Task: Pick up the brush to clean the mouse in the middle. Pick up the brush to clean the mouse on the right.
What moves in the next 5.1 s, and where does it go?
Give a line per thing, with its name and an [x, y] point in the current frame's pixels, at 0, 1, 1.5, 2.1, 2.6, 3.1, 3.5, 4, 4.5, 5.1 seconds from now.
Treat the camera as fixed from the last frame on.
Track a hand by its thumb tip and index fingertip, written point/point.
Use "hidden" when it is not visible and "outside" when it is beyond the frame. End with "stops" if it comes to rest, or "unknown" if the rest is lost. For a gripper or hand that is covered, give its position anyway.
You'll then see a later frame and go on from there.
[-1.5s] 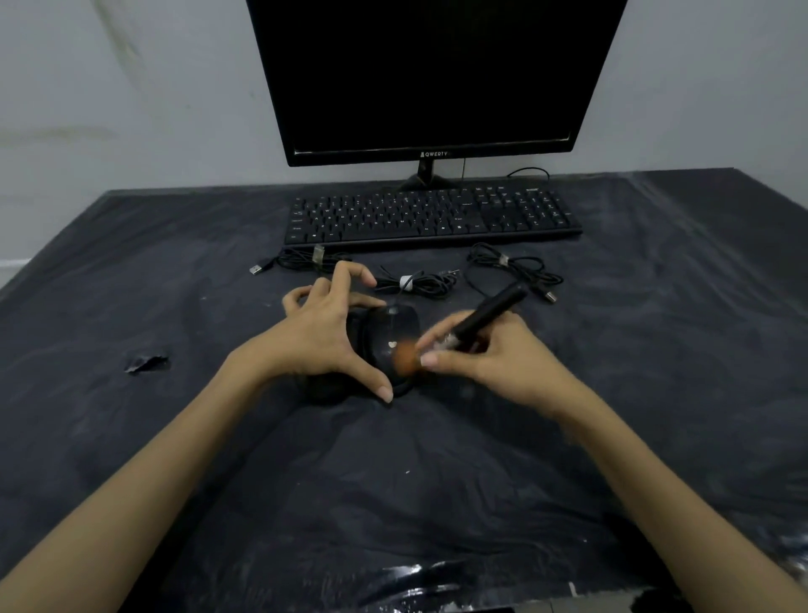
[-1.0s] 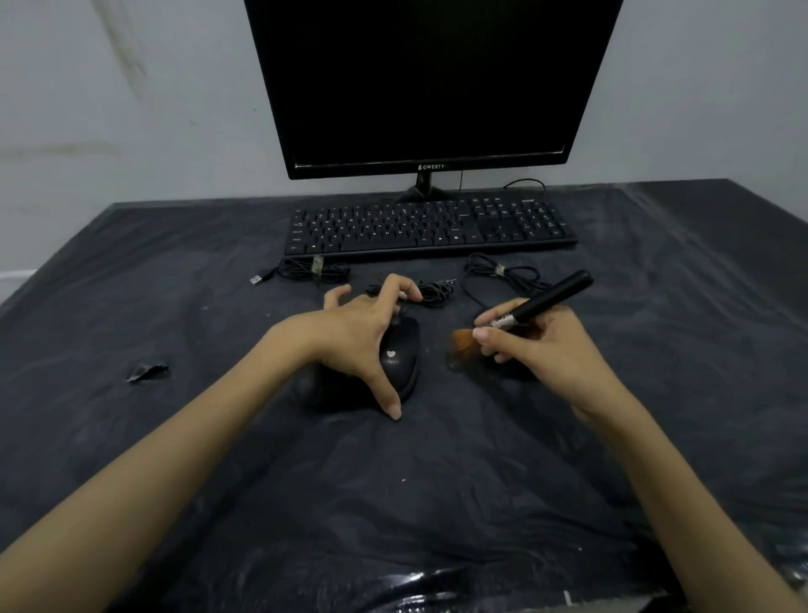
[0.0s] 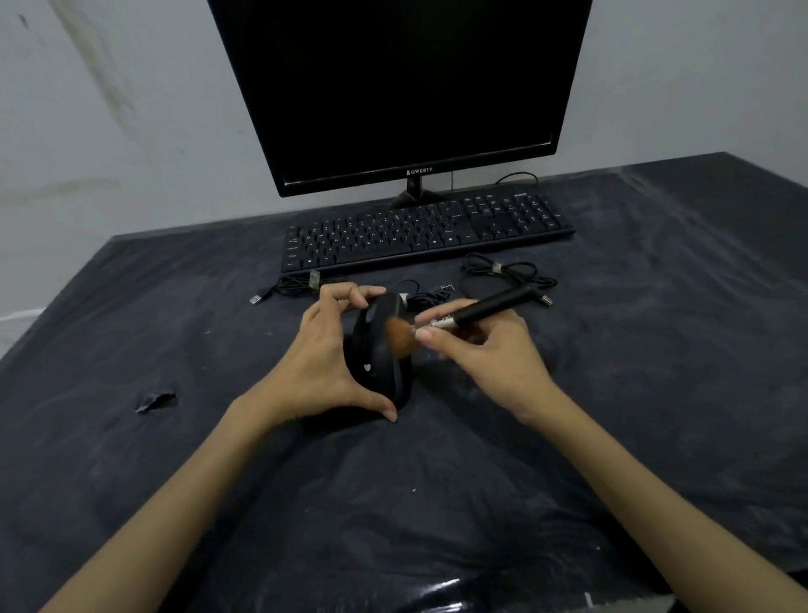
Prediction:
black-handled brush with orange bristles: [463, 316] [491, 268] [461, 346] [474, 372] [438, 339] [431, 346] [440, 355] [472, 359] [496, 308] [361, 305]
black wired mouse with white logo: [381, 350] [381, 353] [382, 350] [389, 352] [367, 352] [363, 352] [372, 350] [378, 352] [424, 357] [419, 371]
left hand: [405, 414]/[369, 304] [400, 425]/[366, 323] [394, 418]/[369, 307] [395, 415]/[375, 308] [384, 420]/[357, 311] [381, 413]/[350, 316] [386, 414]/[363, 313] [394, 409]/[369, 305] [429, 381]/[423, 278] [359, 283]/[371, 280]
right hand: [422, 331]/[423, 323] [446, 274]/[444, 273] [422, 360]/[416, 342] [438, 391]/[433, 383] [396, 355]/[397, 348] [395, 370]/[394, 365] [401, 377]/[394, 365] [438, 384]/[438, 384] [469, 314]/[501, 347] [380, 340]/[399, 338]

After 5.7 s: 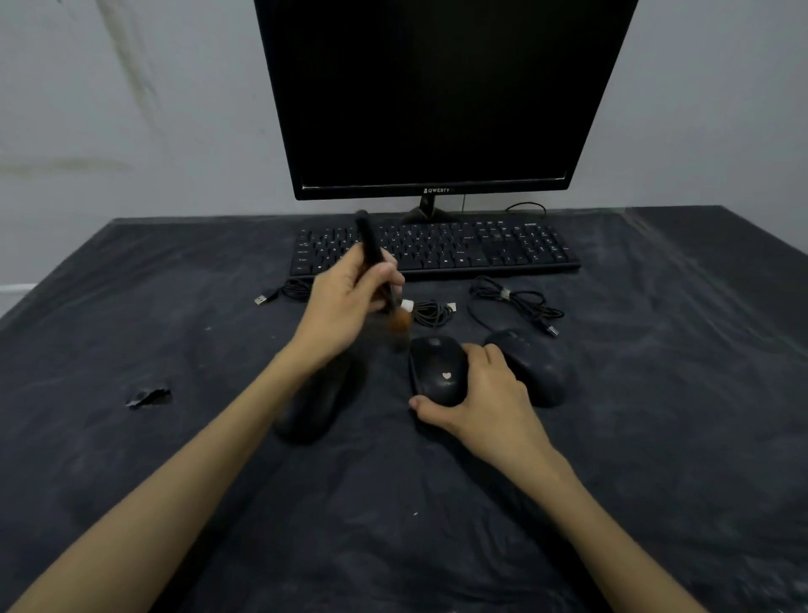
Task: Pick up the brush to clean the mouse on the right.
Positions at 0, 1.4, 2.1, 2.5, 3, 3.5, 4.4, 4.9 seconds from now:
black-handled brush with orange bristles: [381, 276] [401, 296] [406, 292] [411, 285] [379, 226] [407, 273] [397, 248] [384, 261]
black wired mouse with white logo: [438, 370] [434, 370] [433, 368] [432, 371] [446, 339] [446, 345] [448, 341] [448, 339]
left hand: [387, 260]/[398, 261] [407, 291]/[416, 292] [411, 288]/[419, 291] [408, 279]/[425, 281] [379, 223]/[394, 214] [408, 265]/[423, 267] [399, 248]/[417, 243] [387, 255]/[402, 256]
right hand: [407, 397]/[451, 350] [401, 393]/[452, 357] [400, 394]/[449, 358] [401, 392]/[450, 359] [422, 359]/[436, 341] [419, 381]/[442, 318] [424, 379]/[447, 314] [425, 380]/[446, 311]

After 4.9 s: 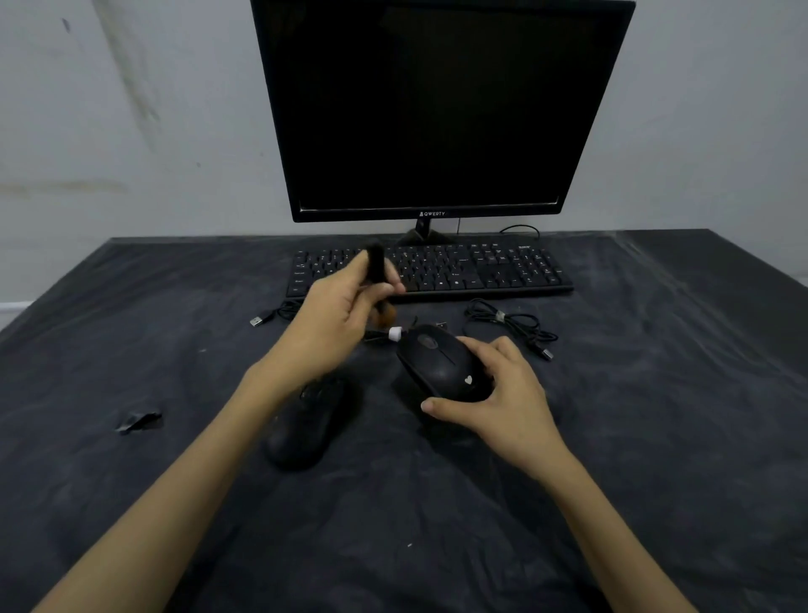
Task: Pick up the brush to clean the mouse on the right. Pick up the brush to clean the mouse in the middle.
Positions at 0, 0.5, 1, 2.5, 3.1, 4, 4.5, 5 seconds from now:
black-handled brush with orange bristles: [380, 287] [352, 260] [347, 254] [340, 293] [384, 356] [441, 336] [458, 350] [482, 335]
black wired mouse with white logo: [443, 364] [442, 362] [434, 349] [433, 345] [425, 331] [420, 408] [426, 406] [428, 406]
left hand: [383, 281]/[398, 281] [361, 254]/[373, 258] [351, 259]/[368, 252] [343, 287]/[355, 278] [386, 352]/[401, 349] [455, 333]/[455, 308] [403, 438]/[427, 329] [409, 433]/[431, 332]
right hand: [420, 405]/[441, 336] [423, 406]/[443, 330] [414, 382]/[439, 343] [435, 334]/[424, 365] [414, 318]/[416, 346] [410, 373]/[417, 365] [428, 367]/[427, 370] [460, 343]/[460, 342]

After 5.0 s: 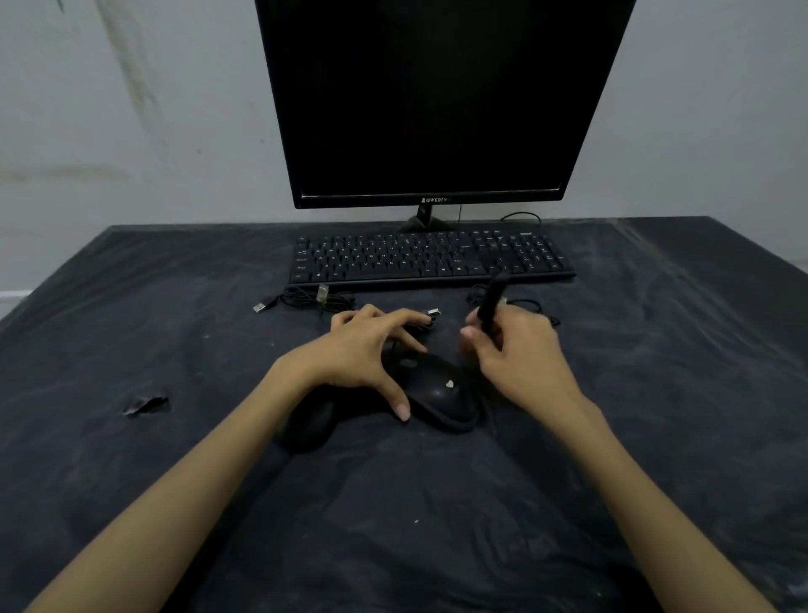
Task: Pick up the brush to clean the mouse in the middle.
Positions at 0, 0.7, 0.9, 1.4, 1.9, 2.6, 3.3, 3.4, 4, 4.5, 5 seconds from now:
black-handled brush with orange bristles: [486, 319] [503, 372] [558, 361] [582, 343] [551, 331] [558, 286] [485, 342] [492, 338] [499, 318] [497, 308] [507, 306]
black wired mouse with white logo: [433, 388] [437, 386] [446, 391] [438, 360] [426, 363] [415, 342] [401, 318] [394, 318] [390, 337] [392, 348] [388, 333]
left hand: [415, 415]/[435, 316] [436, 442]/[458, 364] [437, 440]/[462, 362] [448, 408]/[454, 329] [434, 404]/[441, 324] [425, 389]/[422, 308] [412, 351]/[399, 297] [406, 354]/[391, 296] [392, 382]/[395, 304] [391, 378]/[397, 312] [397, 374]/[388, 297]
right hand: [465, 326]/[465, 325] [465, 388]/[458, 382] [521, 370]/[519, 365] [518, 350]/[517, 341] [497, 337]/[488, 330] [507, 288]/[499, 280] [435, 348]/[429, 329] [446, 348]/[443, 336] [451, 332]/[442, 323] [447, 321]/[443, 314] [466, 307]/[463, 301]

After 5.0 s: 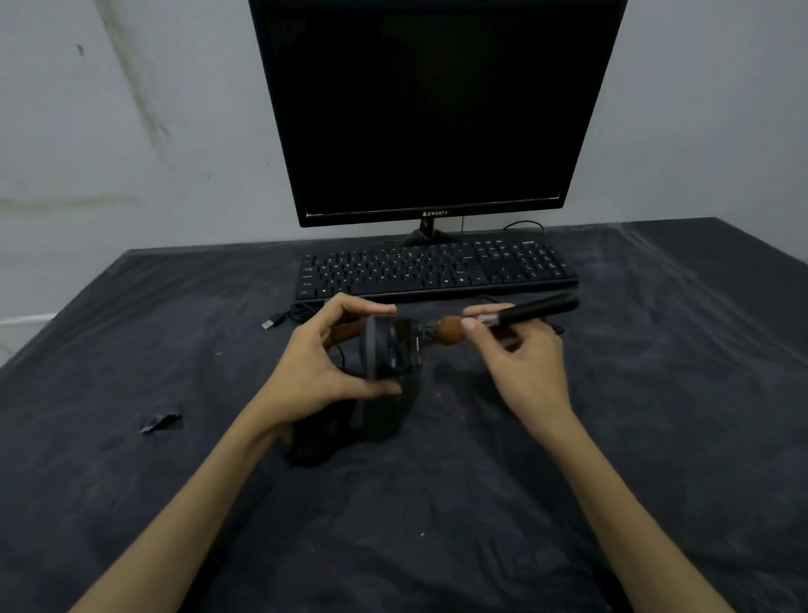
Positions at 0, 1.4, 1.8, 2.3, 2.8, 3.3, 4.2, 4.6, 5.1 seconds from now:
black-handled brush with orange bristles: [506, 317] [477, 337] [479, 331] [507, 313] [469, 346] [493, 319] [521, 318] [582, 297] [580, 323]
black wired mouse with white logo: [389, 348] [376, 342] [382, 346] [377, 344] [374, 342] [373, 341] [396, 347] [449, 394] [450, 406]
left hand: [399, 388]/[389, 311] [386, 383]/[370, 311] [391, 386]/[375, 313] [385, 384]/[370, 311] [384, 385]/[366, 312] [386, 383]/[367, 311] [405, 391]/[397, 314] [432, 376]/[493, 372] [397, 397]/[457, 340]
right hand: [466, 319]/[463, 314] [430, 351]/[424, 334] [437, 342]/[432, 327] [470, 312]/[467, 305] [430, 357]/[422, 344] [452, 324]/[448, 313] [482, 318]/[478, 312] [536, 294]/[532, 287] [539, 334]/[542, 328]

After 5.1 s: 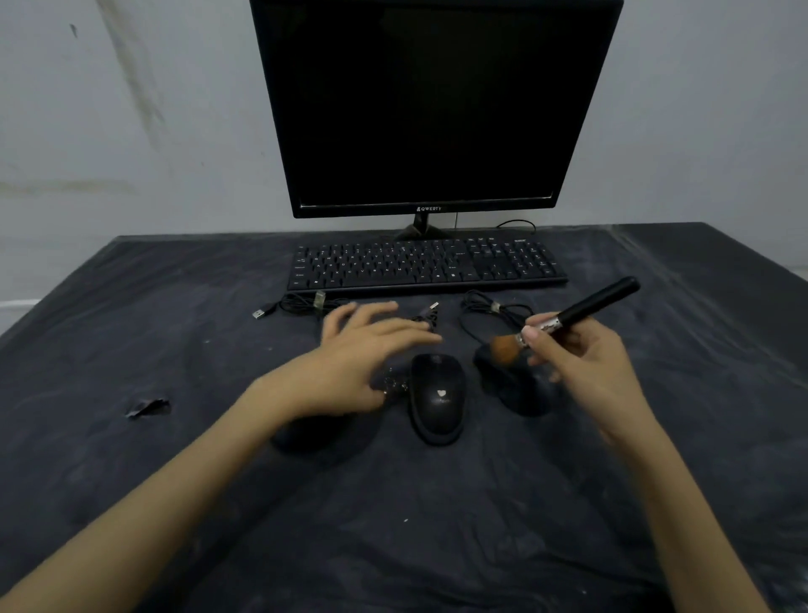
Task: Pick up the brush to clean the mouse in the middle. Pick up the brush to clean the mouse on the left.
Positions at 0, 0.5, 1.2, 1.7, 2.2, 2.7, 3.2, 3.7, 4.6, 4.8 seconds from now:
black-handled brush with orange bristles: [566, 317] [499, 301] [504, 307] [470, 311] [511, 283] [554, 280] [591, 323] [583, 304] [499, 304] [447, 312]
black wired mouse with white logo: [437, 397] [436, 397] [436, 396] [440, 387] [447, 376] [448, 372] [466, 376] [479, 363] [472, 370] [472, 370]
left hand: [386, 386]/[446, 332] [426, 439]/[421, 323] [445, 438]/[424, 319] [453, 440]/[411, 305] [461, 434]/[421, 299] [472, 413]/[431, 282] [484, 410]/[449, 294] [471, 387]/[449, 283] [363, 363]/[329, 305] [335, 426]/[287, 329]
right hand: [526, 327]/[529, 322] [475, 317]/[478, 311] [479, 324]/[479, 319] [441, 327]/[438, 317] [475, 297]/[475, 286] [514, 292]/[516, 287] [552, 319]/[553, 318] [548, 300]/[552, 299] [465, 310]/[465, 305] [416, 323]/[415, 315]

